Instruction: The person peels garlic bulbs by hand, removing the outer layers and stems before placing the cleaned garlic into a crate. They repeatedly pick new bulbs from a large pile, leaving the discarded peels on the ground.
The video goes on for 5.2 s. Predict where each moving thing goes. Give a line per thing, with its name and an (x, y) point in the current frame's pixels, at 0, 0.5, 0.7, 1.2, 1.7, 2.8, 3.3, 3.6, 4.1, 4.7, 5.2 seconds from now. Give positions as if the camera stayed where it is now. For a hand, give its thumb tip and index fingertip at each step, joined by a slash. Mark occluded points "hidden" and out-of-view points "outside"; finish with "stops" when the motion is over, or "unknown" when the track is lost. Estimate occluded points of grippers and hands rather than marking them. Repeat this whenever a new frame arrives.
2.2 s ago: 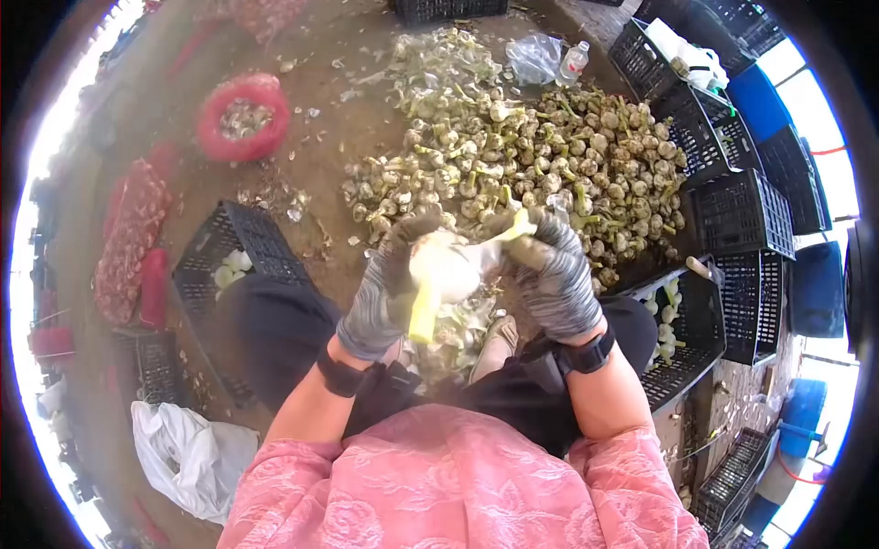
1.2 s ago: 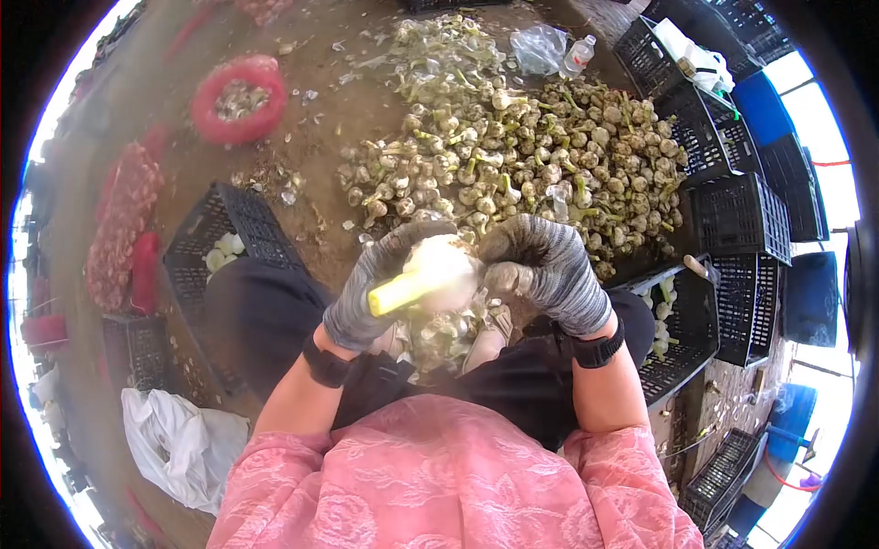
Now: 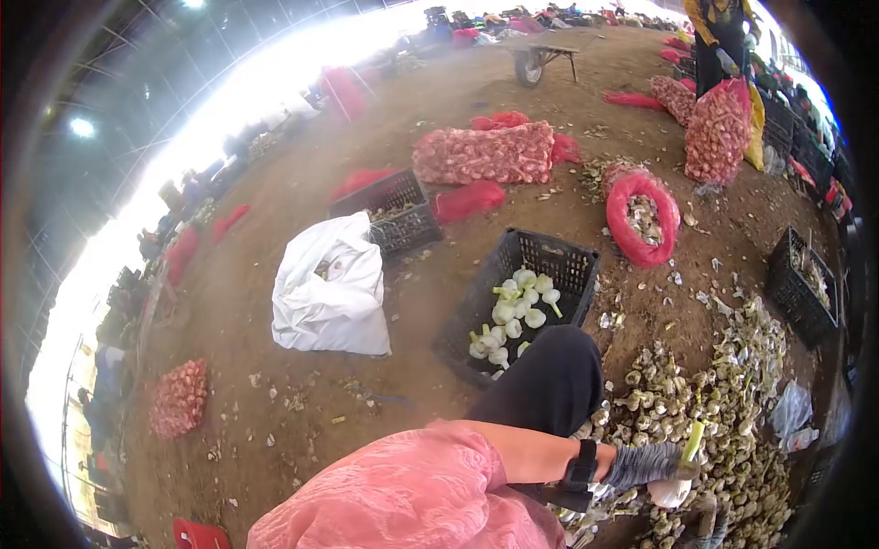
large garlic bulb with green stem: (672, 486) (684, 487) (674, 462) (684, 489) (682, 488) (684, 477) (679, 494) (679, 491) (676, 496) (673, 493) (680, 490)
left hand: (691, 475)/(691, 477) (656, 464)/(684, 462) (681, 443)/(685, 449) (696, 486)/(700, 480) (700, 480)/(696, 480) (704, 441)/(700, 470) (691, 493)/(704, 473) (690, 486)/(704, 472) (681, 501)/(702, 482) (686, 481)/(695, 469) (670, 514)/(697, 479)
right hand: (701, 512)/(705, 503) (676, 507)/(686, 490) (690, 513)/(692, 510) (681, 507)/(692, 499) (686, 509)/(694, 501) (691, 501)/(700, 497) (691, 507)/(685, 496) (688, 514)/(683, 499) (692, 512)/(682, 496) (688, 512)/(686, 493) (687, 507)/(698, 502)

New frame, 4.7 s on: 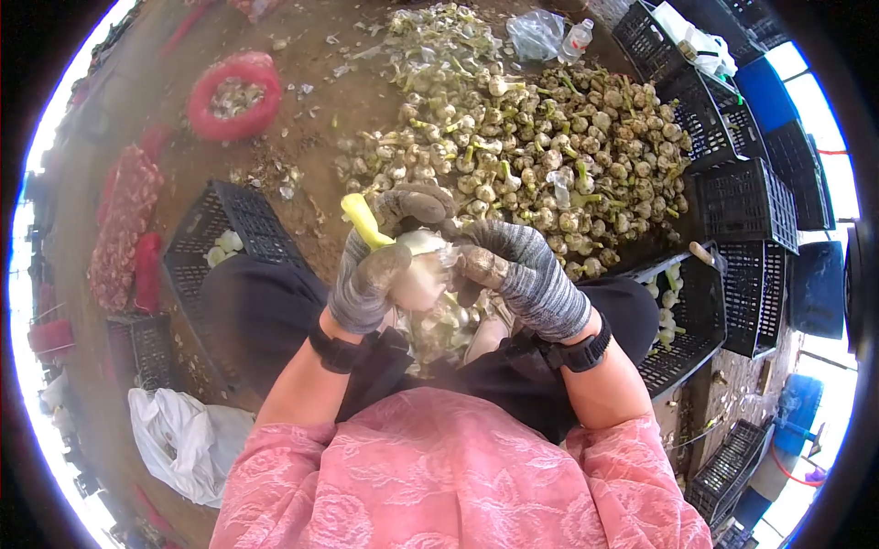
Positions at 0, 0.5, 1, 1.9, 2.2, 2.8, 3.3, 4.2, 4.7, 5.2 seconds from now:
large garlic bulb with green stem: (419, 270) (437, 245) (454, 258) (443, 252) (440, 248) (422, 237) (428, 226) (413, 239) (437, 255) (434, 227)
left hand: (401, 253)/(422, 208) (463, 278)/(453, 203) (480, 288)/(464, 215) (470, 274)/(441, 206) (472, 286)/(446, 203) (388, 247)/(446, 210) (440, 247)/(420, 183) (435, 273)/(419, 197) (458, 279)/(442, 210) (421, 241)/(440, 202)
right hand: (466, 263)/(444, 241) (470, 248)/(483, 220) (463, 262)/(473, 221) (473, 259)/(478, 234) (478, 254)/(477, 234) (507, 231)/(488, 205) (481, 240)/(475, 216) (479, 276)/(485, 237) (494, 243)/(495, 229) (472, 246)/(476, 229)

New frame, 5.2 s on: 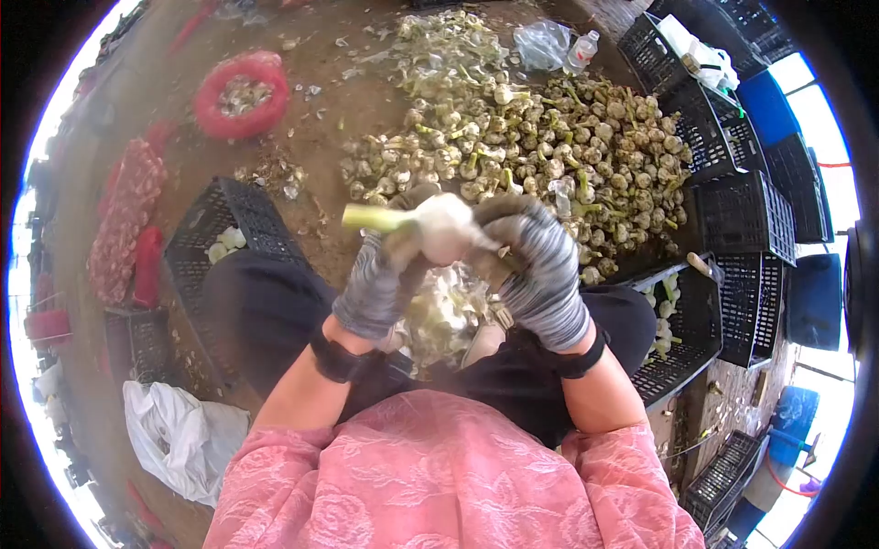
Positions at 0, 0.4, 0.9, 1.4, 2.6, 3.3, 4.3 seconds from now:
large garlic bulb with green stem: (442, 228) (432, 250) (423, 229) (199, 198) hidden hidden hidden
left hand: (430, 240)/(448, 204) (422, 228)/(442, 199) (406, 211)/(432, 191) (175, 220)/(200, 182) (245, 165)/(262, 152) (284, 145)/(300, 137) (481, 252)/(444, 185)
right hand: (478, 248)/(483, 231) (493, 238)/(474, 220) (510, 222)/(501, 207) (441, 321)/(440, 299) (548, 182)/(576, 192) (522, 196)/(530, 197) (455, 209)/(465, 190)

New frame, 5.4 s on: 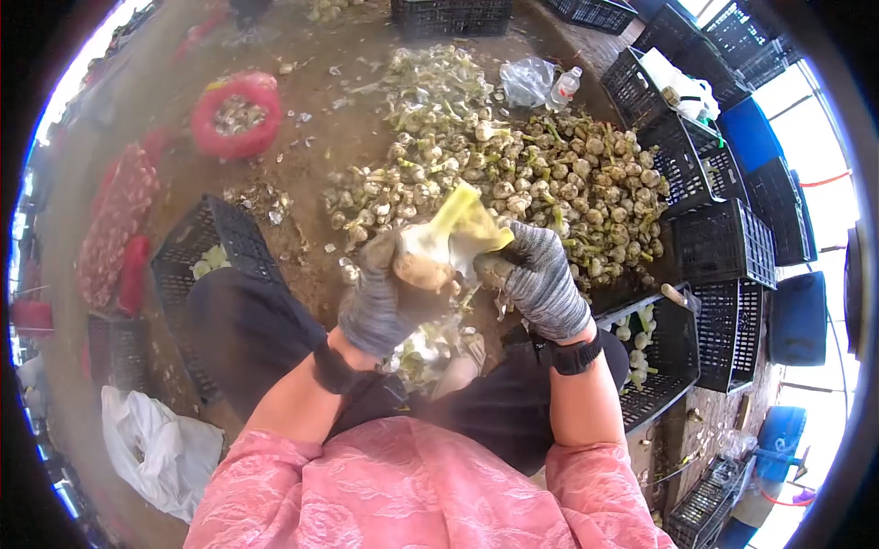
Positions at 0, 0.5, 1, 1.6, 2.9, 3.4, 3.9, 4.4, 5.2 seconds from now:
garlic bulb with pale yellow-green stem: (424, 258) (419, 262) (412, 258) (398, 271) (367, 254) (161, 245) hidden hidden hidden
garlic bulb with long green stem: hidden hidden hidden hidden hidden hidden (559, 209) (433, 215) (444, 267)
left hand: (408, 240)/(440, 227) (399, 267)/(440, 238) (430, 283)/(437, 232) (401, 268)/(415, 251) (348, 221)/(377, 215) (140, 231)/(149, 219) (225, 173)/(240, 162) (421, 242)/(432, 191) (482, 304)/(454, 233)
right hand: (483, 268)/(477, 251) (493, 243)/(477, 224) (493, 246)/(470, 225) (528, 224)/(488, 220) (476, 239)/(469, 229) (519, 232)/(520, 228) (549, 225)/(549, 217) (461, 187)/(456, 169) (478, 263)/(476, 228)

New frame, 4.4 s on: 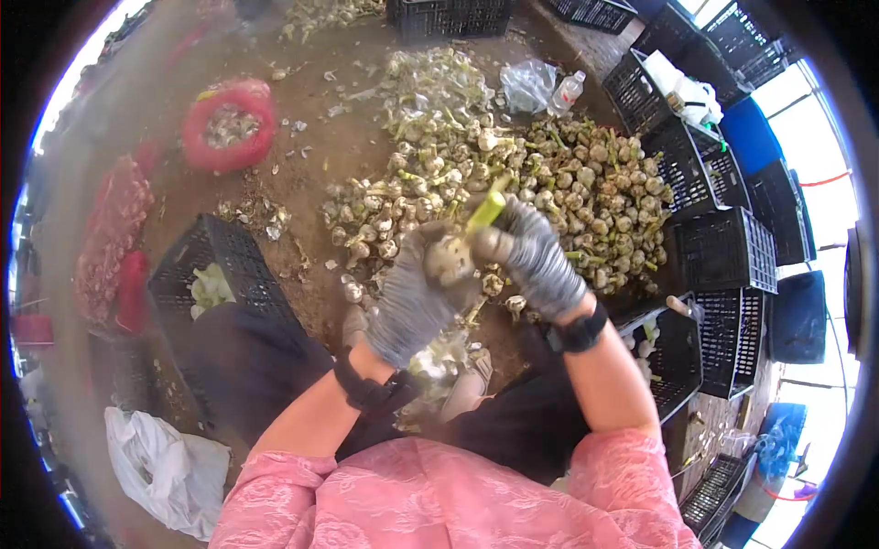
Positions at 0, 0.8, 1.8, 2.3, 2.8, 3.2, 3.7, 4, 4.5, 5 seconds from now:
garlic bulb with long green stem: (450, 258) (464, 316) (445, 300) (428, 298) (445, 321) (436, 310) (433, 319) (433, 316) (453, 354) (439, 308)
left hand: (439, 290)/(446, 226) (503, 354)/(474, 279) (430, 329)/(436, 262) (413, 326)/(423, 259) (464, 360)/(448, 275) (452, 351)/(431, 275) (471, 352)/(441, 279) (473, 352)/(436, 277) (424, 352)/(484, 312) (443, 328)/(430, 268)
right hand: (482, 231)/(473, 205) (498, 310)/(497, 273) (512, 304)/(493, 284) (489, 330)/(485, 278) (502, 292)/(499, 276) (494, 307)/(489, 263) (451, 340)/(464, 284) (464, 330)/(469, 291) (490, 312)/(479, 284) (494, 294)/(482, 272)

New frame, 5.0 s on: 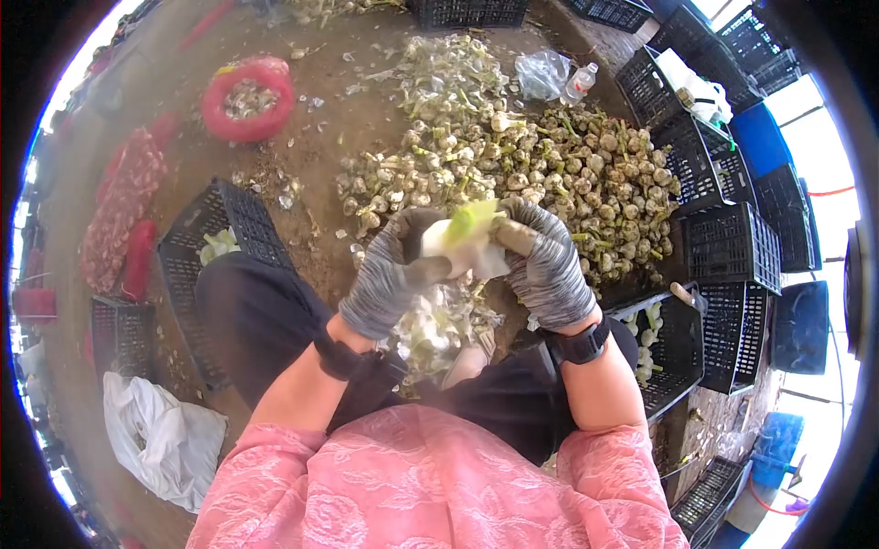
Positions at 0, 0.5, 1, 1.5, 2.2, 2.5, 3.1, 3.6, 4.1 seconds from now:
garlic bulb with long green stem: (448, 247) (443, 260) (438, 241) (439, 252) (432, 251) (433, 251) (420, 244) (418, 249) (422, 268)
left hand: (451, 265)/(441, 213) (444, 286)/(447, 228) (419, 272)/(433, 202) (443, 276)/(439, 212) (435, 262)/(441, 214) (401, 226)/(446, 221) (405, 243)/(409, 203) (408, 250)/(414, 208) (409, 239)/(441, 194)
right hand: (501, 232)/(491, 214) (491, 246)/(488, 215) (480, 251)/(481, 234) (493, 234)/(479, 217) (474, 244)/(468, 227) (489, 230)/(478, 223) (491, 220)/(479, 221) (441, 271)/(456, 258) (429, 264)/(458, 174)

